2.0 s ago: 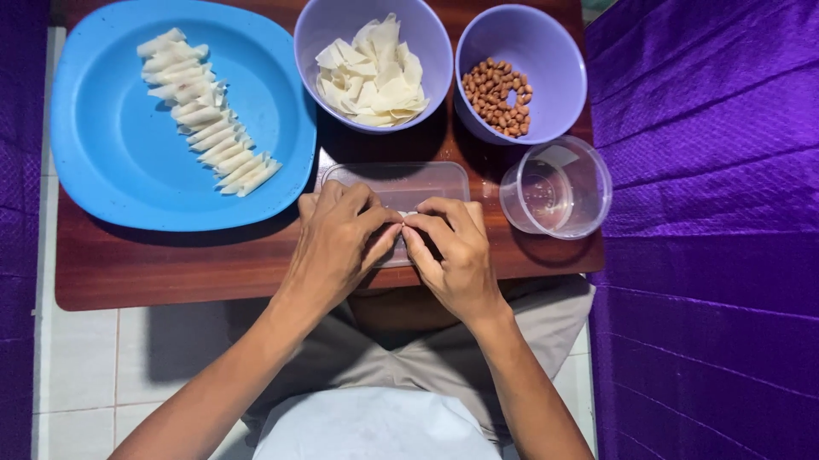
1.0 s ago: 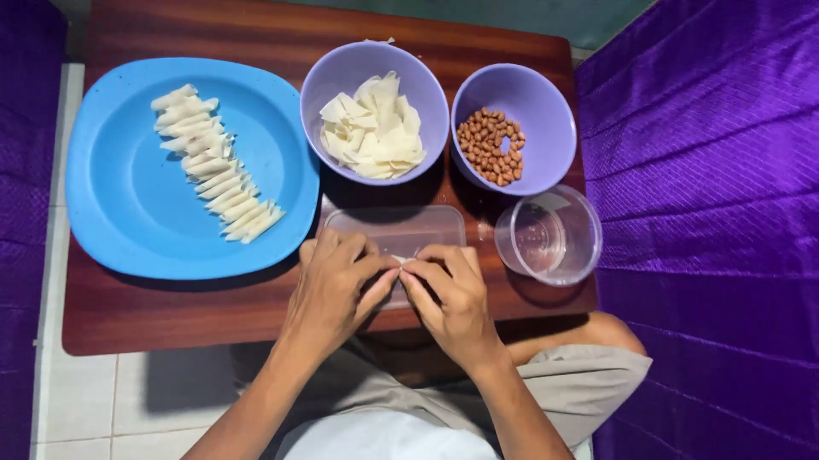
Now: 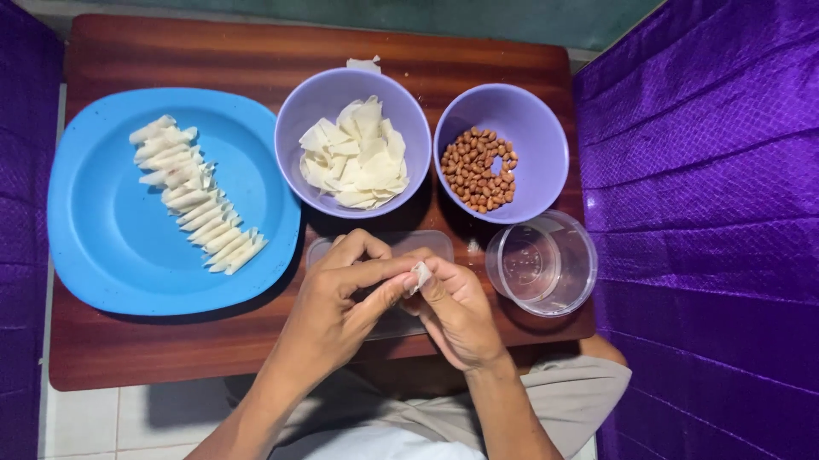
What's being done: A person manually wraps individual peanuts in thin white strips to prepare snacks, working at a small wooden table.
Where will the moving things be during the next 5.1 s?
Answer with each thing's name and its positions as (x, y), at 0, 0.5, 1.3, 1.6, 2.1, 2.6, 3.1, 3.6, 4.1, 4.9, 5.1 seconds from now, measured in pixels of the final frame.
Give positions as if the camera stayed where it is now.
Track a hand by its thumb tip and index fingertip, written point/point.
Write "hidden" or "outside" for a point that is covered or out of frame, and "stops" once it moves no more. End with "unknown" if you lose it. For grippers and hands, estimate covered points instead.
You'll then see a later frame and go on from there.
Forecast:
small white rolled wrapper: (421, 275) (413, 264) (425, 270) (443, 277) (481, 286) (492, 297) (489, 293) (486, 292) (487, 298) (474, 303) (465, 302)
left hand: (409, 284)/(427, 261) (411, 278)/(412, 274) (420, 285)/(425, 280) (444, 296)/(441, 293) (479, 295)/(483, 294) (491, 310)/(495, 304) (487, 305)/(491, 303) (484, 307)/(490, 303) (485, 312)/(488, 305) (482, 319)/(478, 295) (477, 322)/(468, 299)
right hand: (421, 278)/(404, 283) (417, 277)/(411, 264) (439, 294)/(439, 275) (569, 305)/(563, 290) (572, 311)/(547, 283) (525, 326)/(507, 294) (525, 345)/(507, 316) (519, 341)/(504, 313) (519, 331)/(526, 281) (494, 336)/(538, 292) (490, 338)/(531, 293)

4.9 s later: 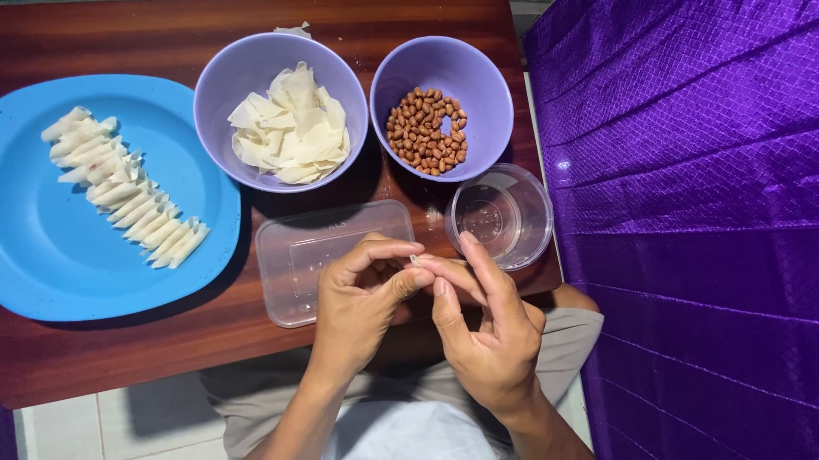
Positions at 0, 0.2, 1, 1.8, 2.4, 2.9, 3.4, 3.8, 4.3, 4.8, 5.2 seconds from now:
small white rolled wrapper: (416, 262) (409, 262) (383, 275) (64, 241) (72, 210) (77, 207) hidden hidden hidden hidden hidden
left hand: (426, 276)/(420, 254) (419, 279)/(409, 258) (367, 292)/(369, 279) (48, 258)/(43, 248) (59, 220)/(59, 218) (67, 220)/(57, 213) (83, 235)/(73, 236) (141, 59)/(139, 63) (177, 146)/(177, 94) (117, 79)/(133, 72) (152, 121)/(181, 93)
right hand: (434, 289)/(466, 237) (432, 292)/(461, 240) (386, 289)/(407, 222) (65, 245)/(17, 192) (70, 206)/(9, 147) (71, 207)/outside (189, 159)/(157, 123) (235, 175)/(245, 160) (225, 121)/(207, 111) (210, 162)/(215, 157) (215, 137)/(202, 136)

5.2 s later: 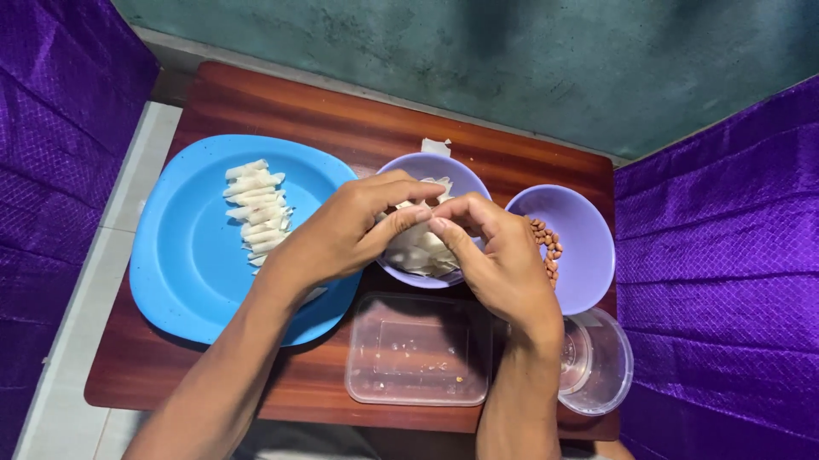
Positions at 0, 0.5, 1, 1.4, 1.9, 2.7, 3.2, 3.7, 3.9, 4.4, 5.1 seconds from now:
thin white triangular wrapper: (429, 212) (437, 208) (449, 213) (471, 296) (435, 357) (437, 352) (435, 353) (443, 350) (456, 351) (472, 344) (480, 345)
left hand: (422, 210)/(445, 196) (425, 212)/(440, 179) (422, 219)/(437, 218) (442, 315)/(452, 306) (425, 374)/(424, 365) (429, 359)/(433, 340) (428, 369)/(429, 339) (433, 361)/(438, 335) (441, 362)/(450, 325) (463, 358)/(467, 339) (524, 287)/(524, 279)
right hand: (440, 226)/(429, 222) (449, 217)/(449, 195) (480, 203)/(474, 187) (480, 289)/(509, 242) (441, 344)/(444, 316) (435, 365)/(448, 322) (431, 371)/(449, 319) (444, 370)/(455, 325) (465, 386)/(474, 340) (563, 335)/(552, 311) (527, 263)/(519, 256)

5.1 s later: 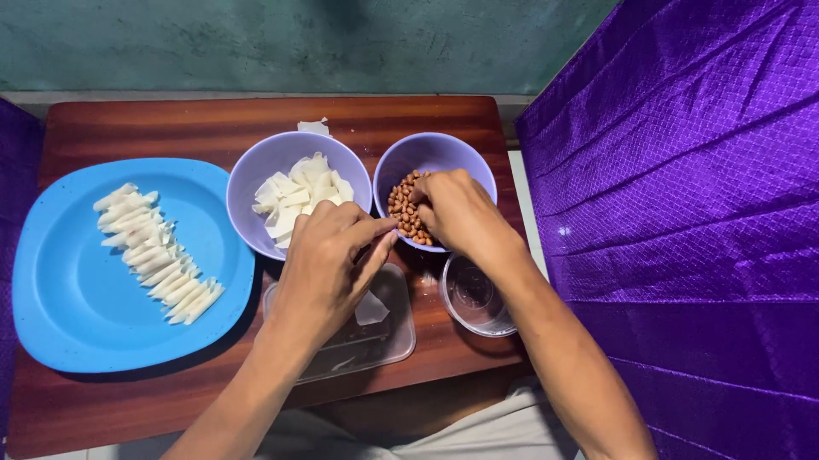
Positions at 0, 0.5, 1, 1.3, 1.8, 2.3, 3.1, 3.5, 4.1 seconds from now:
thin white triangular wrapper: (371, 308) (371, 308) (361, 307) (359, 307) (356, 308) (354, 330) (340, 342) (339, 341) (341, 332)
left hand: (393, 235)/(395, 228) (359, 332)/(365, 322) (359, 333)/(361, 329) (358, 332)/(360, 324) (355, 330)/(355, 326) (345, 338)/(347, 332) (332, 351)/(338, 326) (325, 341)/(335, 331) (314, 337)/(327, 324)
right hand: (425, 209)/(417, 205) (394, 322)/(370, 308) (371, 327)/(357, 326) (367, 330)/(355, 317) (359, 333)/(347, 320) (355, 335)/(347, 319) (348, 337)/(356, 323) (346, 337)/(347, 319) (358, 324)/(353, 310)

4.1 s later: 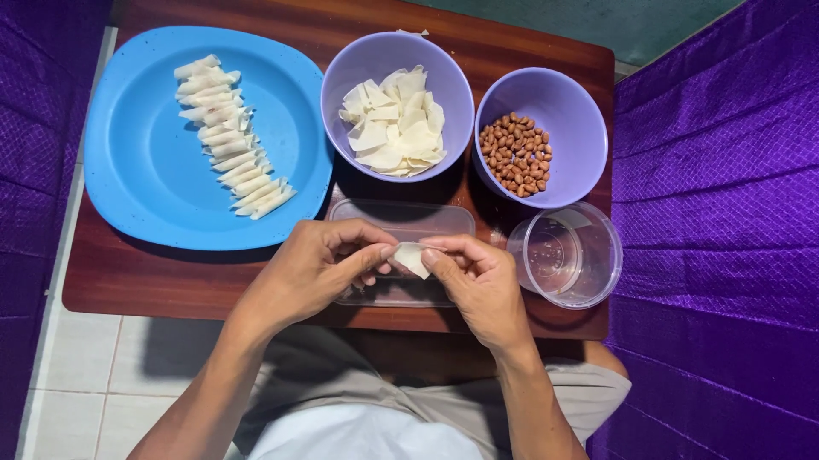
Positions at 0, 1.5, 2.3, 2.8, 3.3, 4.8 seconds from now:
thin white triangular wrapper: (409, 258) (407, 249) (404, 241) (396, 233) (401, 235) (388, 232)
left hand: (386, 256)/(397, 247) (395, 271)/(398, 266) (395, 268)/(395, 264) (395, 263)/(399, 258) (392, 258)/(394, 257) (389, 254)/(387, 250)
right hand: (426, 255)/(421, 242) (451, 246)/(443, 234) (420, 256)/(410, 229) (408, 253)/(409, 220) (405, 261)/(404, 241) (400, 251)/(400, 249)

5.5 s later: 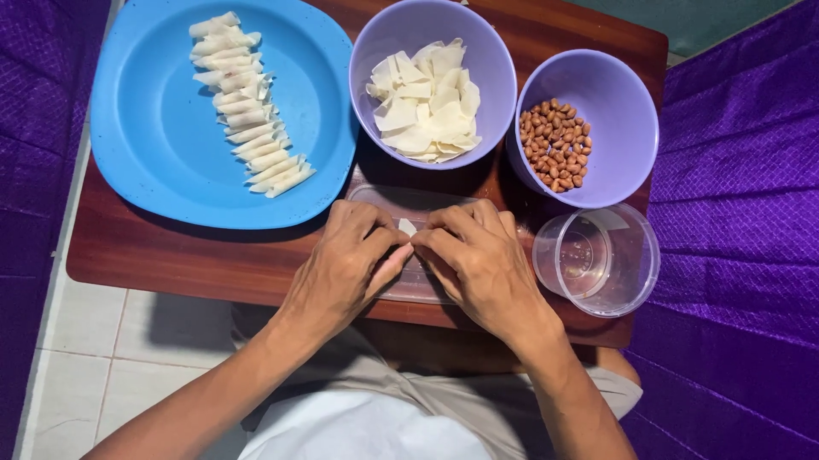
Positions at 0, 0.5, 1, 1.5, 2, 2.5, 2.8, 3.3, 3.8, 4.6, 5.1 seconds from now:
thin white triangular wrapper: (407, 229) (404, 227) (403, 227) (469, 268) (460, 247) (490, 231) (540, 245) (547, 262) (550, 269) (546, 279) (485, 266)
left hand: (410, 249)/(403, 244) (406, 246)/(402, 239) (407, 243)/(403, 236) (460, 270)/(475, 245) (455, 257)/(461, 241) (485, 245)/(484, 244) (537, 256)/(534, 256) (548, 266)/(544, 268) (550, 275)/(547, 273) (537, 294)/(531, 278) (482, 284)/(470, 268)
right hand: (420, 248)/(416, 245) (415, 242)/(410, 239) (407, 233)/(409, 232) (479, 257)/(453, 270) (473, 240)/(456, 239) (505, 279)/(514, 240) (647, 291)/(614, 271) (576, 292)/(578, 276) (570, 289)/(568, 291) (562, 321)/(632, 298) (514, 301)/(571, 264)

